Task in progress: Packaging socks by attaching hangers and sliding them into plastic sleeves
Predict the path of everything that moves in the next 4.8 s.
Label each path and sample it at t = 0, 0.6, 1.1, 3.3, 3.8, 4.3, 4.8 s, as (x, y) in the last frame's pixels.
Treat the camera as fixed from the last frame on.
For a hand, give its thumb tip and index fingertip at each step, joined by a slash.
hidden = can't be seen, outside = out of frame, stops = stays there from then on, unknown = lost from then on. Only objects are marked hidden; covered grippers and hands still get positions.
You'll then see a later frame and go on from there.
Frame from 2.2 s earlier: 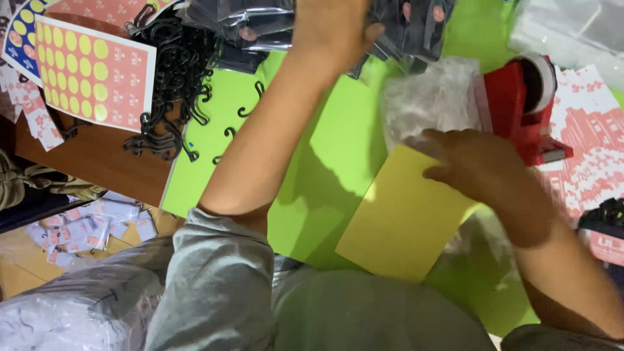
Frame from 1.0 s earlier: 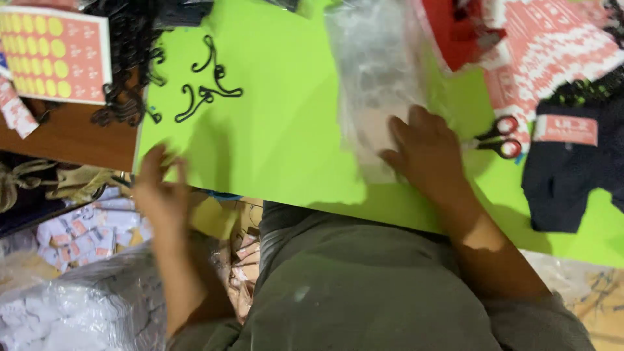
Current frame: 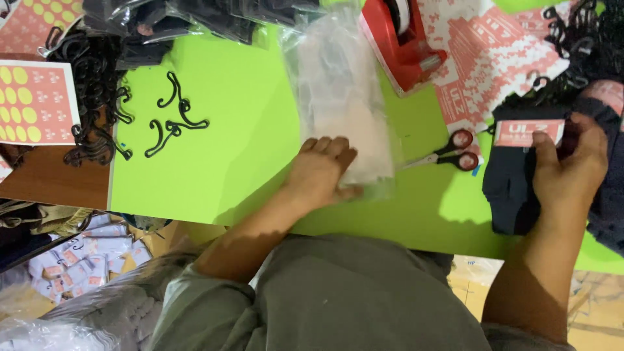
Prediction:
stack of clear plastic sleeves: (339, 102) (334, 100) (336, 105) hidden hidden hidden (331, 120)
left hand: (362, 185)/(353, 154) (306, 111)/(277, 89) (325, 96)/(315, 95) (331, 111)/(330, 94) (331, 106)/(330, 89) (332, 106)/(331, 89) (324, 127)/(315, 101)
right hand: (546, 132)/(575, 114) (362, 134)/(368, 104) (358, 139)/(369, 101) unknown

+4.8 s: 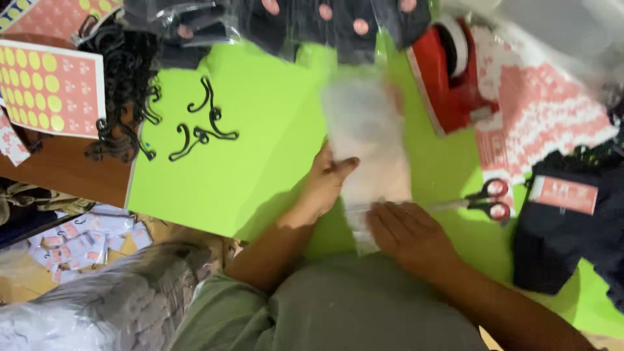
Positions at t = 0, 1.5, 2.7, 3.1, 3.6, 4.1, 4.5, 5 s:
stack of clear plastic sleeves: (369, 156) (378, 172) (375, 180) stops
black sock pair with hanger and pink label: (555, 226) (555, 254) (426, 242) (420, 252) (412, 270) (415, 314) (420, 325) (411, 302)
clear plastic sleeve: hidden hidden (380, 164) (390, 157) (422, 165) (400, 215) (447, 246) (411, 247)
left hand: (357, 158)/(351, 129) (380, 203)/(370, 200) (409, 229)/(414, 203) (409, 220)/(411, 206) (403, 240)/(413, 249) (400, 293)/(421, 302) (403, 325)/(420, 348) (406, 315)/(425, 301)
right hand: (378, 227)/(372, 218) (604, 235)/(618, 230) (433, 222)/(453, 199) (428, 239)/(456, 184) (429, 230)/(414, 220) (422, 298)/(413, 291) outside (432, 286)/(421, 262)

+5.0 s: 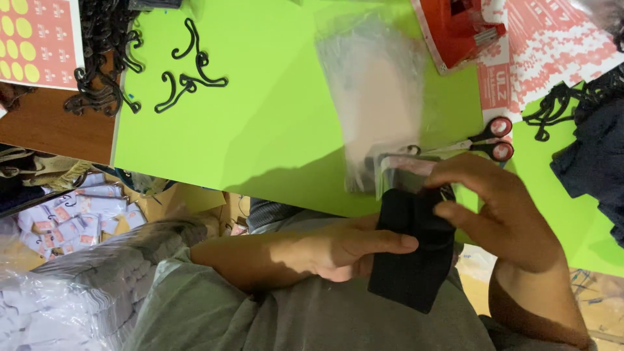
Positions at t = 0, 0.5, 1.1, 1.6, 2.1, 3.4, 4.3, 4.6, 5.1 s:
black sock pair with hanger and pink label: (414, 239) (413, 262) (415, 205) (420, 204) (408, 173) (388, 171) (416, 197) (418, 196) (391, 145)
clear plastic sleeve: (414, 175) (397, 200) (413, 202) (420, 202) (408, 173) (386, 171) (416, 197) (418, 195) (394, 149)
left hand: (411, 245)/(429, 235) (393, 214)/(425, 259) (393, 146)/(427, 158) (397, 142)/(407, 127) (372, 109)/(377, 113) (342, 117)/(330, 108) (387, 133)/(382, 128) (386, 126)/(381, 129) (323, 72)/(328, 80)
right hand: (438, 208)/(426, 189) (425, 239)/(422, 240) (458, 269)/(455, 265) (415, 129)/(408, 114) (439, 150)/(453, 118) (387, 143)/(383, 132) (400, 134)/(399, 130) (402, 130)/(401, 124) (458, 181)/(458, 189)

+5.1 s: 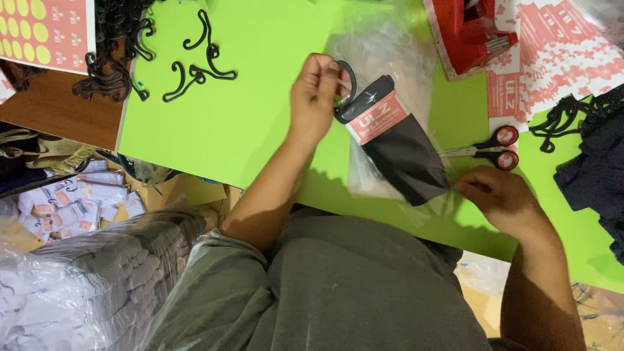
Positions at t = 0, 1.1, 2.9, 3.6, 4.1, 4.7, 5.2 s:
black sock pair with hanger and pink label: (395, 144) (466, 150) (324, 83) (234, 64) stops
black sock pair with hanger and pink label: hidden hidden outside outside (597, 146) (427, 187) (446, 211)
clear plastic sleeve: (398, 148) (472, 150) (328, 85) (236, 67) stops
left hand: (332, 66)/(336, 75) (441, 123)/(460, 105) (298, 131)/(290, 101) (400, 156)/(403, 134) (396, 158)/(387, 139) (394, 152)/(392, 152) (403, 149)/(410, 138)
right hand: (460, 184)/(460, 192) (574, 132)/(588, 90) outside outside (590, 116)/outside (434, 159)/(438, 146) (448, 190)/(445, 153)

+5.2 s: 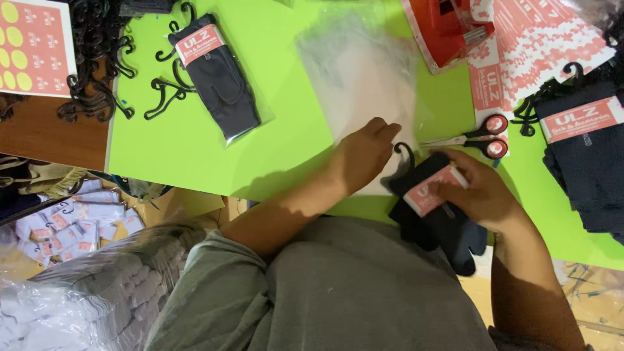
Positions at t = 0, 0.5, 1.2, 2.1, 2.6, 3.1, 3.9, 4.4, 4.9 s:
black sock pair with hanger and pink label: (439, 207) (415, 175) (413, 183) (408, 187) (411, 188) (405, 184) (391, 187) (402, 227) (389, 258)
clear plastic sleeve: (375, 98) (418, 76) (382, 98) (381, 96) (388, 102) (397, 111) (378, 86) (399, 120) (387, 153)
left hand: (391, 148)/(398, 136) (402, 129)/(385, 111) (407, 151)/(406, 132) (393, 145)/(398, 138) (404, 165)/(407, 148) (400, 163)/(403, 148) (386, 165)/(397, 171) (384, 218)/(380, 233) (371, 217)/(412, 244)
right hand: (440, 185)/(433, 149) (430, 164)/(460, 133) (422, 166)/(479, 103) (421, 169)/(458, 115) (420, 173)/(457, 119) (427, 168)/(473, 118) (408, 148)/(409, 147) (414, 191)/(397, 196) (406, 220)/(405, 220)

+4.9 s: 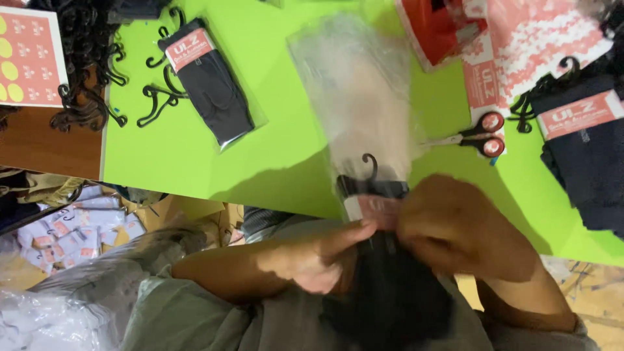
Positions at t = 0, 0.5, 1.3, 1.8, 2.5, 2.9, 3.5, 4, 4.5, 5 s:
black sock pair with hanger and pink label: (388, 263) (393, 281) (386, 229) (391, 265) (386, 208) (395, 210) (373, 166) (427, 144) (405, 176) (406, 179)
clear plastic sleeve: (385, 156) (398, 198) (377, 173) (385, 211) (383, 198) (395, 208) (374, 168) (436, 151) (404, 171) (406, 175)
left hand: (369, 221)/(412, 248) (373, 242)/(383, 295) (364, 207)/(402, 222) (369, 230)/(380, 296) (333, 136)/(372, 140) (382, 137)/(381, 124) (332, 92)/(333, 93) (420, 232)/(423, 193) (375, 127)/(390, 111) (375, 148)/(385, 148)
right hand: (404, 227)/(404, 226) (425, 270)/(400, 233) (417, 265)/(409, 258) (428, 251)/(422, 254) (430, 296)/(430, 290) (395, 135)/(385, 117) (415, 197)/(417, 200) (539, 181)/(517, 169) (460, 115)/(450, 117) (458, 136)/(453, 149)

